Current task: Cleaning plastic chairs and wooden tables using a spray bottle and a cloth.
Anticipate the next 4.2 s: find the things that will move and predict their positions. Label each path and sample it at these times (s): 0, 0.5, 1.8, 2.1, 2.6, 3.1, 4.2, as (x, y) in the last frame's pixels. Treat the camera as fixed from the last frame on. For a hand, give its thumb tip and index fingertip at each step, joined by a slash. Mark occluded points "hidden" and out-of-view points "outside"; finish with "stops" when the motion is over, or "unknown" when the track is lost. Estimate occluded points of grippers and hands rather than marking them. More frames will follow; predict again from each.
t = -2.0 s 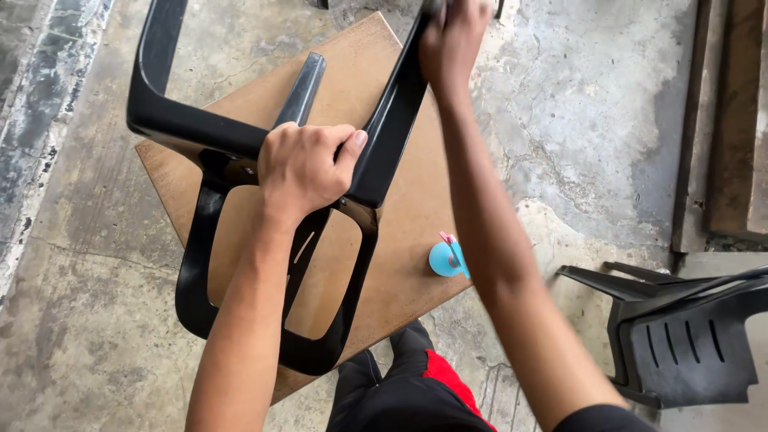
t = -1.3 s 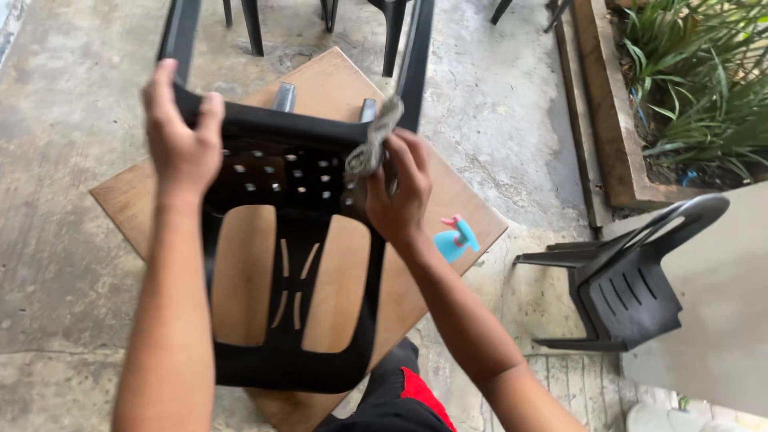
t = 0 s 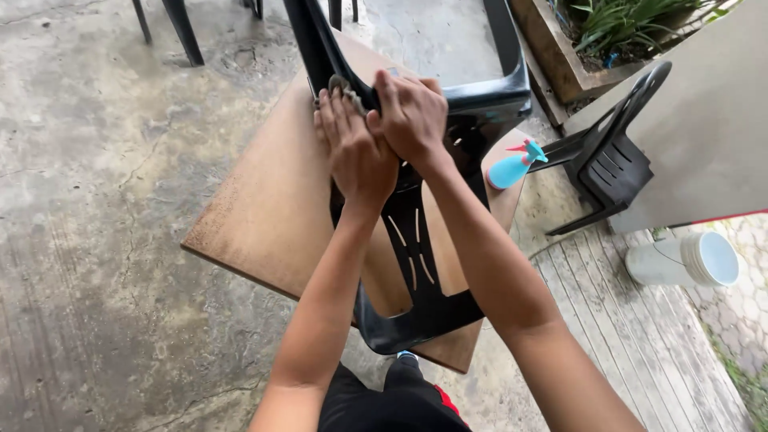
black plastic chair with perforated seat: (414, 168) (379, 137) (360, 122) (354, 132) (350, 153) (346, 138) (386, 156)
grey cleaning cloth: (343, 94) outside outside (338, 147) (320, 148) (320, 177) (418, 85)
left hand: (373, 113)/(340, 91) (334, 6)/outside (300, 0)/outside (334, 165)/(322, 138) (320, 156)/(317, 130) (318, 186)/(328, 181) (408, 107)/(410, 87)
right hand: (384, 75)/(383, 103) (370, 75)/(376, 98) (339, 102)/(366, 100) (334, 96)/(355, 96) (341, 98)/(363, 102) (335, 97)/(358, 104) (417, 198)/(413, 211)

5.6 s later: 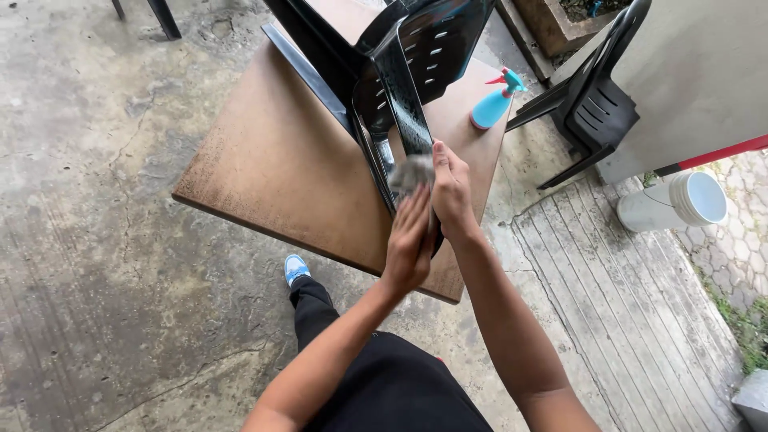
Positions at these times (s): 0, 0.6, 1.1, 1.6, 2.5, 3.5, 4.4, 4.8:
black plastic chair with perforated seat: (384, 84) (390, 90) (390, 91) (384, 78) (372, 86) (391, 103) (393, 111) (393, 111)
grey cleaning cloth: (410, 175) (413, 218) (389, 210) (390, 200) (363, 186) (368, 198) (504, 273) (479, 278)
left hand: (425, 227)/(427, 190) (428, 260)/(425, 228) (391, 210)/(406, 203) (379, 180)/(399, 184) (392, 173)/(382, 175) (377, 191)/(364, 193) (499, 255)/(505, 251) (488, 246)/(485, 254)
right hand: (444, 143)/(416, 142) (429, 156)/(407, 156) (426, 160)/(410, 166) (446, 153)/(443, 167) (446, 171)/(464, 162) (431, 207)/(445, 195) (533, 268)/(530, 269) (510, 270)/(496, 260)

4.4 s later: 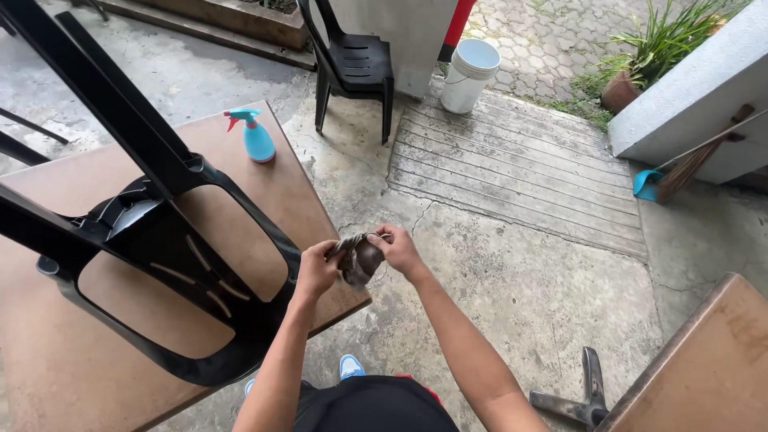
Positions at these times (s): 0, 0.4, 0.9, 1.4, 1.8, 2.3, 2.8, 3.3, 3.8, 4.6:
grey cleaning cloth: (358, 259) (347, 279) (348, 272) (243, 219) (37, 31) (175, 191) (59, 69) (122, 128) (177, 190) (106, 254)
left hand: (339, 252)/(342, 244) (329, 252)/(336, 257) (330, 260)/(330, 257) (234, 219)/(244, 229) (114, 140)/(111, 128) (116, 152)/(113, 138) (117, 154)/(109, 141) (105, 165)/(122, 146) (128, 156)/(117, 143) (122, 289)/(136, 276)
right hand: (372, 235)/(372, 238) (356, 254)/(348, 253) (351, 266)/(347, 256) (249, 216)/(244, 208) (67, 44)/(58, 24) (182, 197)/(171, 189) (78, 73)/(62, 63) (133, 147)/(116, 124) (181, 202)/(169, 190) (118, 261)/(107, 251)

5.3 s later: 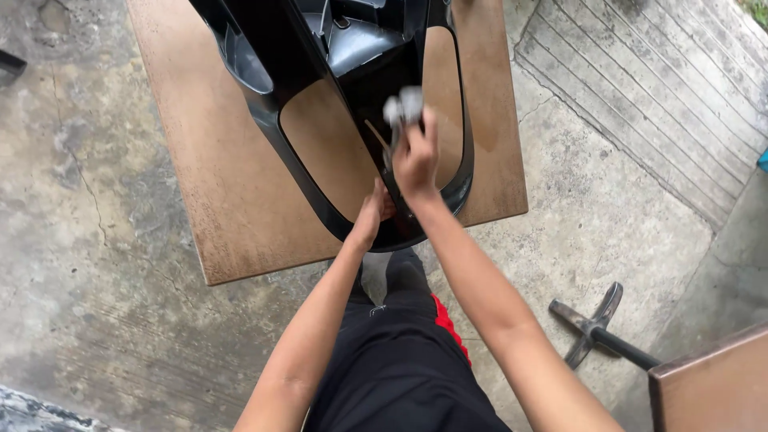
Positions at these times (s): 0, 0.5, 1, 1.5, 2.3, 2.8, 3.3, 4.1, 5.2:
black plastic chair with perforated seat: (366, 66) (374, 91) (348, 105) (348, 111) (363, 66) (362, 59) (346, 54) (373, 47) (365, 37)
grey cleaning cloth: (403, 110) (431, 187) (397, 165) (451, 176) (268, 171) (231, 87) (257, 21) (269, 145) (374, 207)
left hand: (374, 178)/(398, 192) (389, 182)/(395, 202) (371, 195)/(388, 186) (400, 198)/(393, 186) (274, 198)/(257, 175) (224, 92)/(187, 62) (233, 12)/(219, 6) (272, 155)/(240, 132) (367, 203)/(365, 197)
right hand: (405, 126)/(404, 112) (433, 197)/(429, 186) (417, 190)/(414, 176) (452, 194)/(454, 185) (266, 181)/(268, 168) (215, 90)/(223, 74) (240, 97)/(250, 83) (247, 95)/(239, 70) (385, 223)/(379, 189)

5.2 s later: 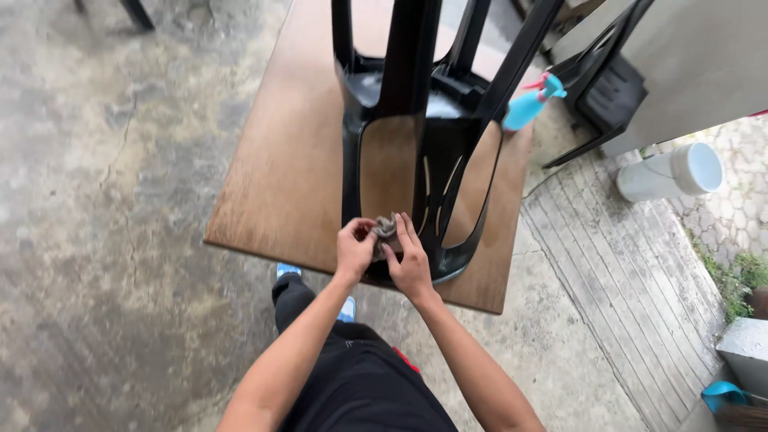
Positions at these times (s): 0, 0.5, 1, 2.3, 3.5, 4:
black plastic chair with perforated seat: (426, 126) (426, 126) (430, 131) (420, 137) (419, 127) (396, 145)
grey cleaning cloth: (384, 233) outside (413, 115) (416, 98) (492, 139) (481, 118)
left hand: (377, 231)/(378, 225) (383, 1)/outside (395, 56)/(420, 76) (387, 56)/(407, 75) (441, 124)/(382, 75) (423, 187)/(407, 165)
right hand: (389, 247)/(398, 215) outside (394, 101)/(389, 75) (398, 95)/(391, 77) (499, 121)/(493, 117) (509, 109)/(518, 93)

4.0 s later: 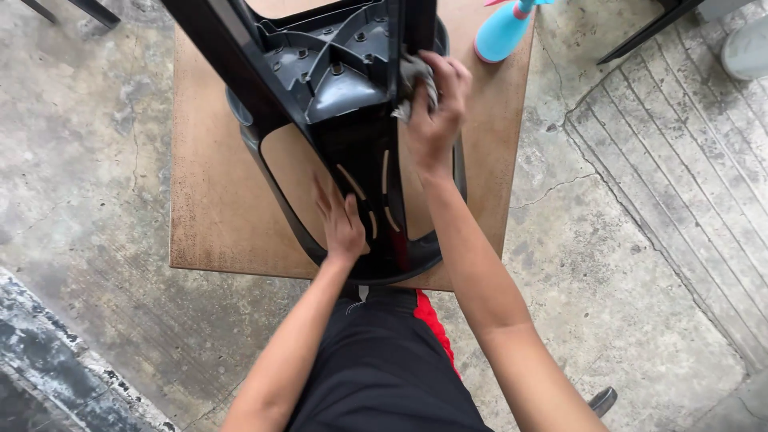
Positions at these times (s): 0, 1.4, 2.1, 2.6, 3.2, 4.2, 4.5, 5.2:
black plastic chair with perforated seat: (348, 120) (311, 70) (279, 34) outside outside outside outside outside
grey cleaning cloth: (414, 84) (385, 182) (385, 182) (385, 182) (385, 182) (385, 182) hidden hidden
left hand: (350, 195)/(329, 171) (227, 243)/(222, 250) (104, 149)/(103, 162) (92, 10)/(83, 26) outside outside outside outside
right hand: (421, 86)/(423, 62) (226, 232)/(267, 232) (103, 135)/(162, 160) outside/(111, 27) outside outside outside outside

